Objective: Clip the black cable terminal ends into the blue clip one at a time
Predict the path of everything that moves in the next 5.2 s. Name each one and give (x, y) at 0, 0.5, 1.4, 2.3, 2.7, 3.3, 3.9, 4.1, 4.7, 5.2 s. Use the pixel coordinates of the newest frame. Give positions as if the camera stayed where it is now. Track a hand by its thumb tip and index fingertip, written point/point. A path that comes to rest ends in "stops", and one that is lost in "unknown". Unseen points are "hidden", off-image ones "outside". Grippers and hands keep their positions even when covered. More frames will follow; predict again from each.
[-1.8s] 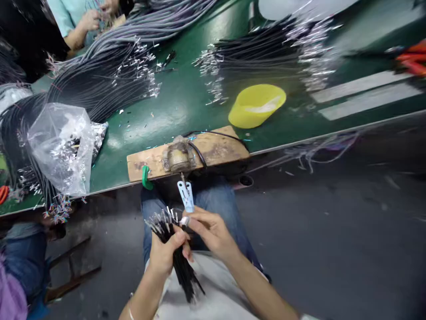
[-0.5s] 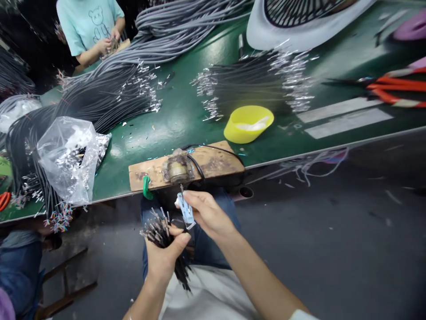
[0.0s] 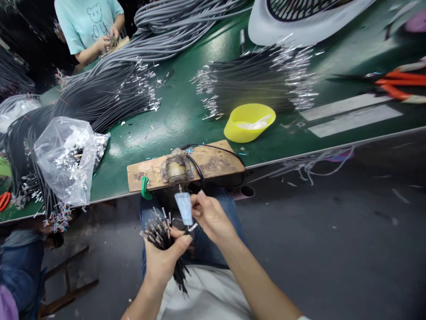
bundle of short black cables: (168, 247) (173, 260) (174, 260) (163, 250) (167, 242) (174, 262) (175, 266) (175, 265) (170, 254) (168, 244)
left hand: (187, 235)/(185, 240) (186, 243)/(188, 245) (183, 237)/(183, 246) (187, 243)/(180, 243) (186, 233)/(182, 234) (191, 247)/(192, 250) (182, 244)/(185, 253) (183, 244)/(185, 253) (186, 241)/(184, 245) (187, 229)/(185, 234)
right hand: (198, 191)/(191, 210) (187, 220)/(199, 238) (189, 231)/(185, 235) (188, 195)/(175, 204) unknown

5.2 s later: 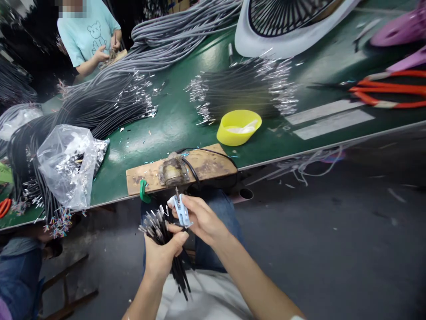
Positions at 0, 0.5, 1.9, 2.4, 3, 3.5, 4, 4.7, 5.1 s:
bundle of short black cables: (167, 245) (169, 257) (169, 263) (172, 265) (171, 263) (168, 258) (169, 260) (162, 249) (163, 251)
left hand: (185, 230)/(183, 235) (187, 247)/(185, 246) (180, 242)/(180, 247) (181, 242)/(187, 255) (180, 240)/(182, 250) (184, 244)/(179, 249) (182, 244)/(183, 252) (184, 246)/(180, 246) unknown
right hand: (180, 196)/(170, 207) (192, 214)/(189, 221) (181, 227)/(188, 242) (188, 225)/(183, 230) (191, 238)/(189, 242) (189, 228)/(191, 234) (189, 229)/(190, 239) (185, 198)/(180, 212) (183, 193)/(172, 208)

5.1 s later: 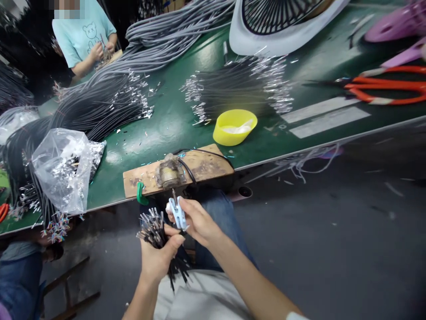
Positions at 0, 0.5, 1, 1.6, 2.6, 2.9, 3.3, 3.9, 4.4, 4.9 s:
bundle of short black cables: (161, 255) (162, 258) (169, 267) (173, 272) (174, 275) (172, 269) (167, 262) (165, 259) (172, 271) (168, 266)
right hand: (178, 197)/(169, 212) (191, 221)/(193, 232) (175, 237)/(177, 247) (177, 240)/(183, 254) (182, 242)/(186, 252) (187, 240)/(185, 246) (189, 235)/(185, 232) (186, 239)/(186, 237) (185, 234)/(181, 234) (183, 242)/(179, 226)

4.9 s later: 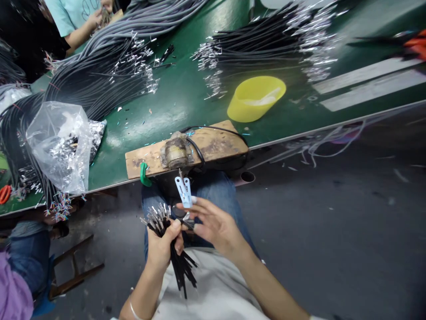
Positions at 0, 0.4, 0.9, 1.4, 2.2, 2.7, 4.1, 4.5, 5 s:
bundle of short black cables: (170, 244) (168, 241) (164, 235) (163, 230) (168, 239) (173, 247) (168, 237) (161, 235) (162, 235)
left hand: (176, 219)/(182, 234) (175, 216)/(181, 229) (184, 227)/(180, 231) (182, 220)/(178, 219) (183, 226)/(184, 216) (188, 235)/(194, 249) (188, 228)/(185, 232) (180, 225)/(178, 227) (180, 223)/(181, 227)
right hand: (187, 221)/(183, 206) (182, 222)/(179, 209) (187, 222)/(188, 230) (178, 175)/(171, 193) (196, 204)/(186, 214) (178, 221)/(173, 219) (185, 211)/(188, 218) (188, 188)/(197, 204) (190, 215)/(192, 220)

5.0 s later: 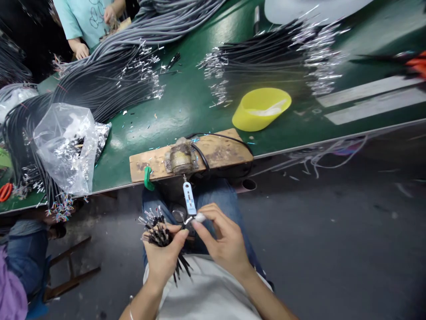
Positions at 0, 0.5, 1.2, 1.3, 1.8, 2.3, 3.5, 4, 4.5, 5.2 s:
bundle of short black cables: (165, 240) (174, 250) (165, 241) (164, 238) (170, 235) (165, 233) (168, 245) (173, 245) (178, 247) (172, 242)
left hand: (184, 228)/(185, 232) (182, 229)/(182, 238) (185, 232)/(180, 232) (183, 231)/(179, 230) (190, 224)/(187, 225) (172, 214)/(173, 211) (188, 232)/(184, 234) (186, 224)/(185, 229) (193, 227)/(193, 239) (197, 237)/(192, 236)
right hand: (194, 221)/(196, 226) (193, 218)/(193, 215) (191, 183)/(189, 199) (187, 180)/(181, 197) (203, 180)/(184, 196) (169, 254)/(163, 237) (185, 213)/(192, 229) (190, 216)/(190, 228) (191, 219)/(193, 227) (195, 192)/(193, 204)

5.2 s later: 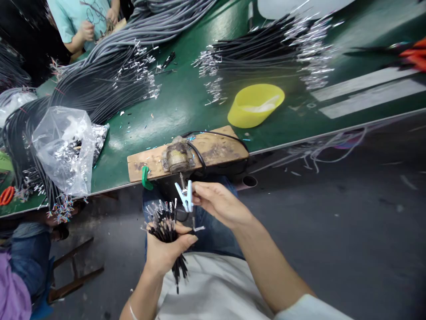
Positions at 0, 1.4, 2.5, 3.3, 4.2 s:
bundle of short black cables: (170, 240) (169, 243) (178, 250) (165, 237) (168, 244)
left hand: (194, 235)/(190, 234) (182, 224)/(185, 215) (190, 229)/(185, 239) (186, 228)/(183, 231) (181, 222)/(182, 216)
right hand: (190, 190)/(189, 202) (202, 209)/(202, 212) (187, 219)/(191, 230) (186, 181)/(179, 195) (190, 216)/(191, 221)

